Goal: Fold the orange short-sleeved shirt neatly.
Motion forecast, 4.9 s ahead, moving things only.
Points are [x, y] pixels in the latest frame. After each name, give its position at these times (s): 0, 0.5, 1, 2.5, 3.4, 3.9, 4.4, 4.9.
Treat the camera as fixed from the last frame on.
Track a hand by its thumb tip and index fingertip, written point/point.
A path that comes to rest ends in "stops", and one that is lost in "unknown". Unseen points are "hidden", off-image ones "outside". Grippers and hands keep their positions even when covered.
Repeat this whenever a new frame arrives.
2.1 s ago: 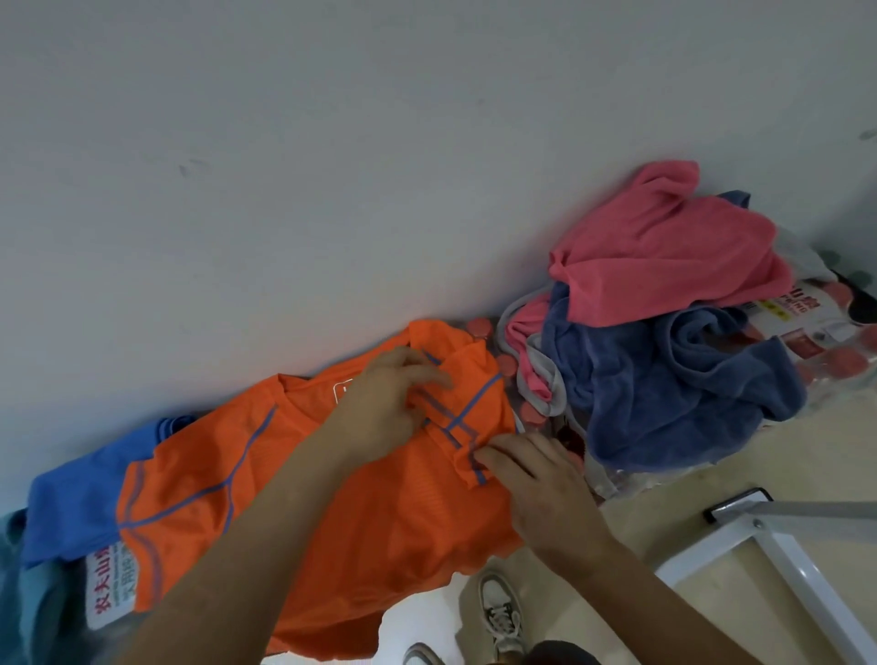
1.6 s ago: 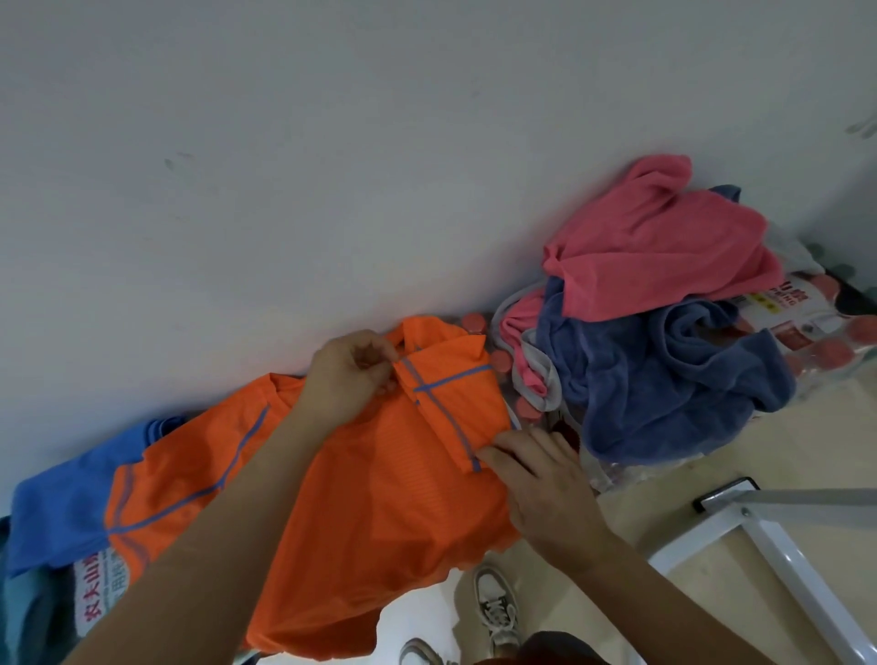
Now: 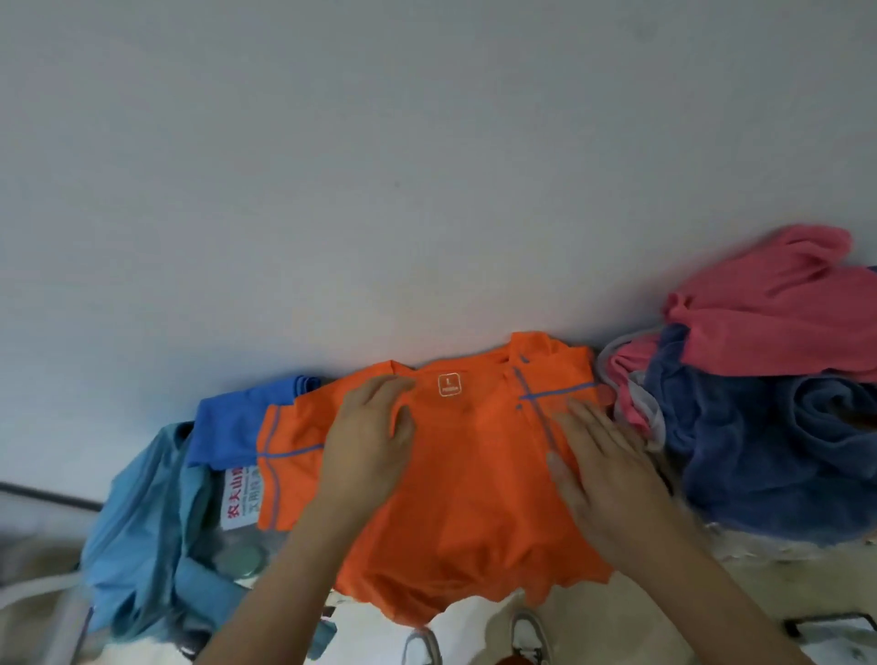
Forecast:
orange short-sleeved shirt: [455, 473] [452, 473] [400, 484] [462, 476] [435, 486] [507, 446] [471, 509] [441, 582]
left hand: [403, 406]/[411, 380] [270, 421]/[250, 401] [272, 414]/[249, 415] [353, 406]/[362, 389] [324, 616]/[334, 626] [380, 617]/[367, 594] outside outside
right hand: [554, 453]/[559, 419] [325, 530]/[342, 475] [241, 523]/[308, 443] [353, 489]/[374, 449] [462, 643]/[462, 621] outside outside outside

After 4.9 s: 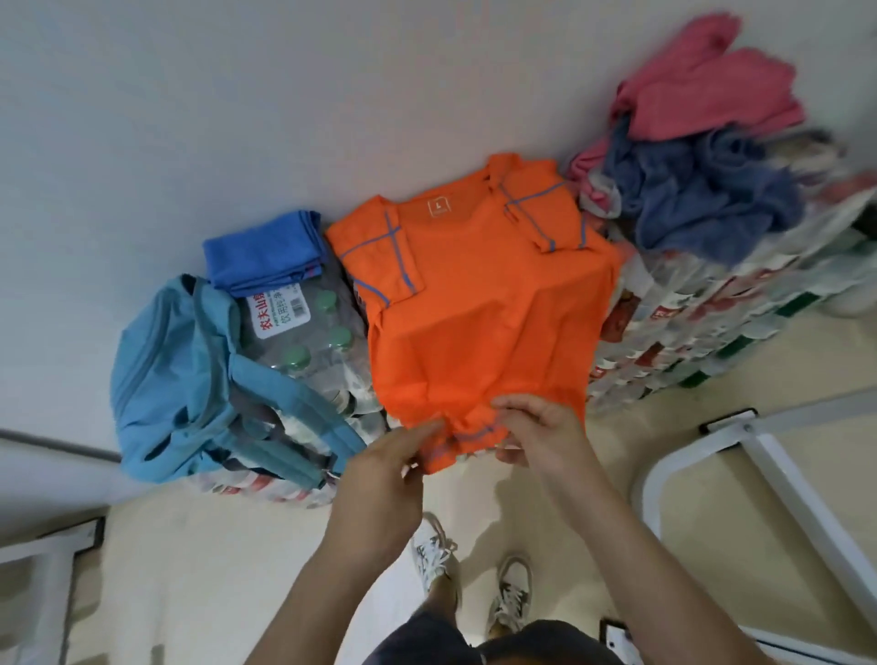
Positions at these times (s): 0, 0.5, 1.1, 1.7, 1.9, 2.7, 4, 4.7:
orange short-sleeved shirt: [477, 308] [486, 309] [488, 289] [467, 250] [470, 257] [480, 252] [470, 234] [499, 215]
left hand: [416, 474]/[453, 426] [390, 344]/[402, 373] [286, 203]/[308, 228] [271, 153]/[282, 186] [297, 137]/[298, 159] [440, 240]/[433, 217] [402, 317]/[421, 291] [384, 227]/[386, 216]
right hand: [495, 415]/[487, 405] [550, 426]/[548, 428] [704, 320]/[713, 327] [655, 69]/[650, 86] [592, 82]/[590, 105] [509, 180]/[503, 151] [591, 256]/[574, 244] [665, 144]/[681, 139]

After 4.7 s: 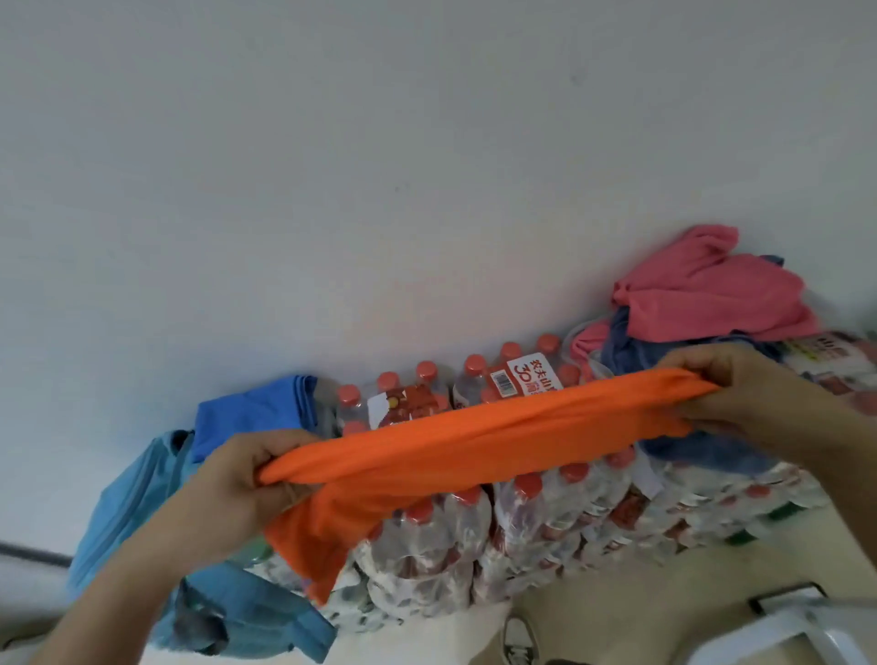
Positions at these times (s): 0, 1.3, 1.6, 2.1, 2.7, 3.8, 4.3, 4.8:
orange short-sleeved shirt: [473, 446] [489, 443] [488, 434] [502, 438] [470, 417] [473, 440] stops
left hand: [335, 482]/[334, 482] [399, 403]/[395, 387] [470, 391]/[486, 380] [559, 367]/[576, 370] [567, 383]/[575, 360] [350, 479]/[343, 454] [352, 419]/[345, 393] [339, 399]/[320, 346]
right hand: [641, 421]/[661, 410] [557, 340]/[562, 327] [581, 347]/[560, 333] [612, 456]/[611, 433] [611, 425]/[614, 392] [419, 480]/[430, 444] [316, 541]/[356, 496] [339, 523]/[376, 462]

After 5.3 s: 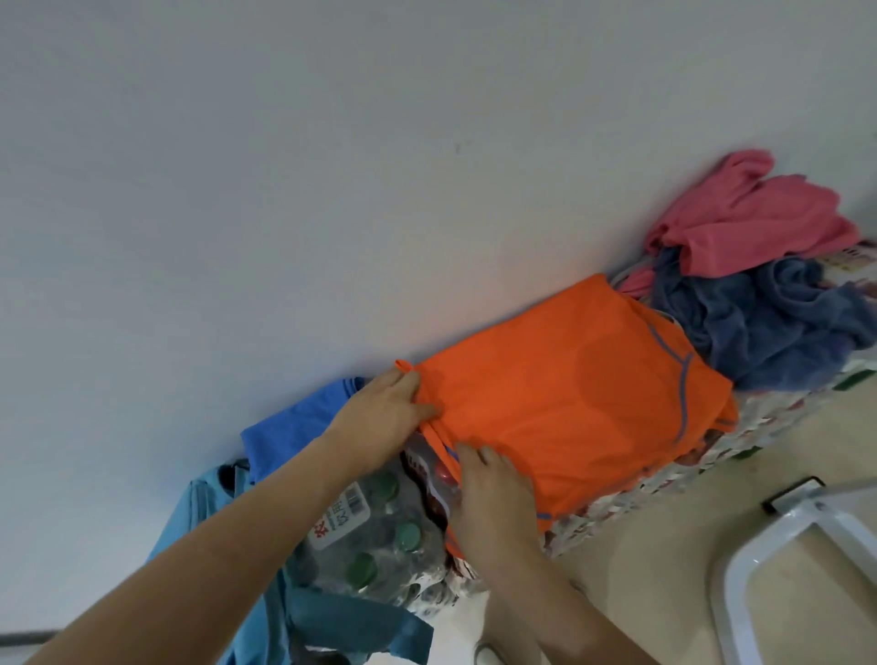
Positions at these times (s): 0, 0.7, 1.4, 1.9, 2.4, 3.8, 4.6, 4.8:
orange short-sleeved shirt: [565, 400] [527, 439] [576, 416] [575, 403] [572, 413] [576, 408] [562, 415] [568, 414]
left hand: [405, 436]/[432, 416] [391, 405]/[403, 401] [556, 313]/[567, 296] [548, 314]/[556, 309] [548, 306]/[556, 298] [486, 341]/[482, 338] [450, 356]/[445, 360] [502, 332]/[487, 322]
right hand: [437, 503]/[450, 466] [468, 500]/[454, 497] [653, 380]/[634, 363] [624, 369]/[618, 360] [630, 358]/[626, 354] [550, 295]/[551, 289] [528, 298]/[542, 307] [528, 300]/[543, 312]

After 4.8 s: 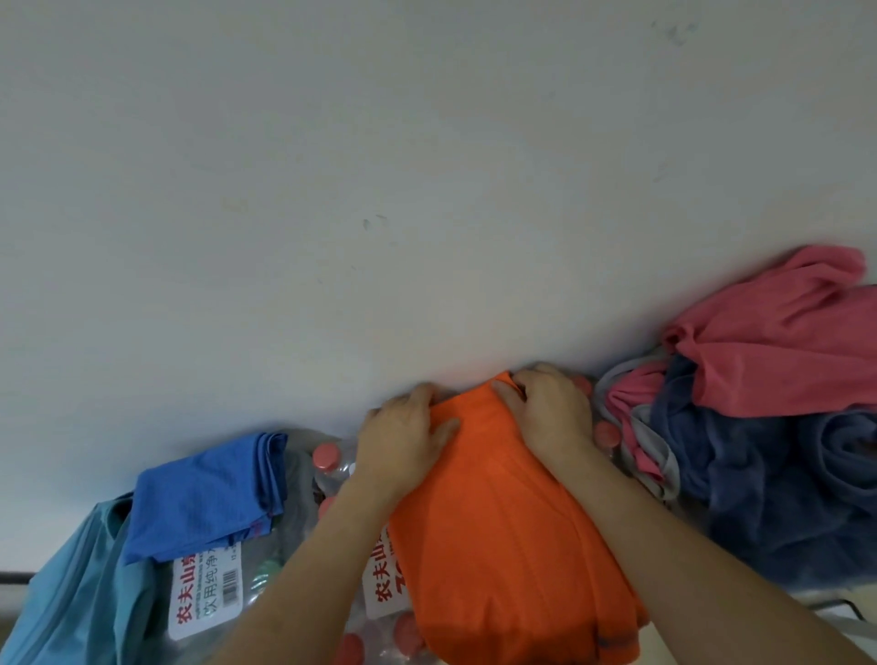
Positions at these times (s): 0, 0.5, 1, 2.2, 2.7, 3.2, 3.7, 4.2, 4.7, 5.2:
orange short-sleeved shirt: [507, 537] [513, 542] [498, 543] [463, 554] [466, 537] [469, 537] [440, 540] [448, 552] [449, 560] [402, 584]
left hand: [453, 416]/[442, 396] [488, 416]/[486, 390] [472, 410]/[500, 397] [446, 472]/[463, 438] [476, 403]/[465, 433] [488, 414]/[479, 394] [581, 536]/[554, 463] [598, 607]/[592, 534] [580, 645]/[601, 580] [487, 615]/[469, 581]
right hand: [497, 378]/[515, 393] [505, 387]/[508, 396] [544, 545]/[529, 512] [531, 452]/[501, 411] [502, 421]/[521, 360] [535, 400]/[549, 358] [601, 543]/[602, 516] [627, 556]/[629, 593] [554, 467]/[565, 426] [450, 427]/[428, 415]

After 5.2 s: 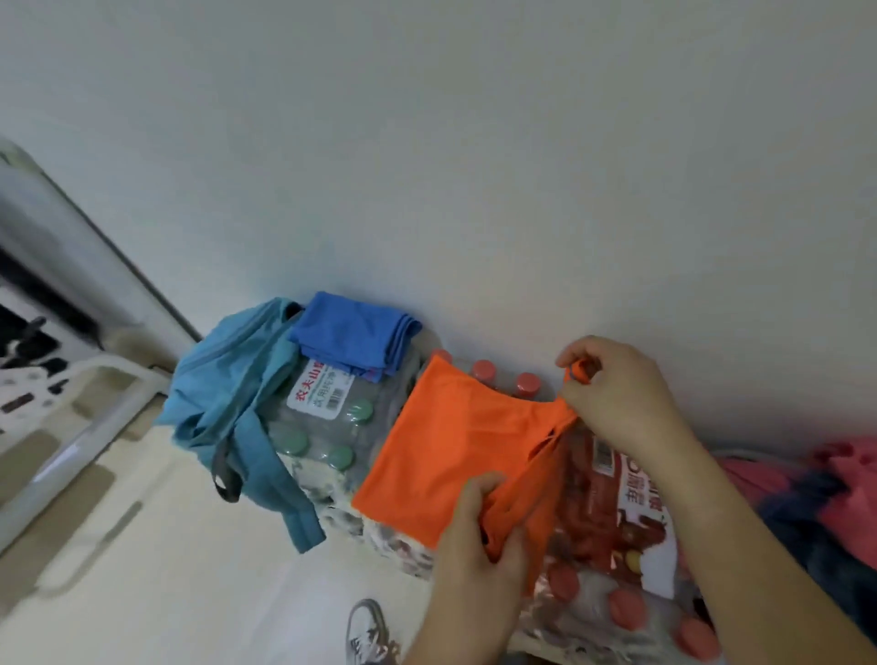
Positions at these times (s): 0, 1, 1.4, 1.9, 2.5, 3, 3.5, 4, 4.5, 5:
orange short-sleeved shirt: [466, 466] [445, 467] [443, 462] [425, 453] [427, 450] [430, 444] [412, 469] [432, 461] [444, 456] [447, 463]
left hand: [519, 530]/[527, 491] [381, 498]/[392, 484] [393, 496]/[388, 481] [378, 532]/[392, 506] [349, 519]/[377, 501] [386, 522]/[417, 493] [351, 554]/[395, 506] [419, 543]/[432, 426] [428, 462]/[435, 404] [411, 402]/[400, 409]
right hand: [564, 385]/[552, 366] [411, 439]/[412, 402] [420, 421]/[417, 395] [425, 559]/[428, 487] [463, 573]/[442, 512] [443, 550]/[446, 506] [449, 537]/[433, 496] [471, 447]/[481, 491] [488, 425]/[504, 428] [479, 414]/[495, 443]

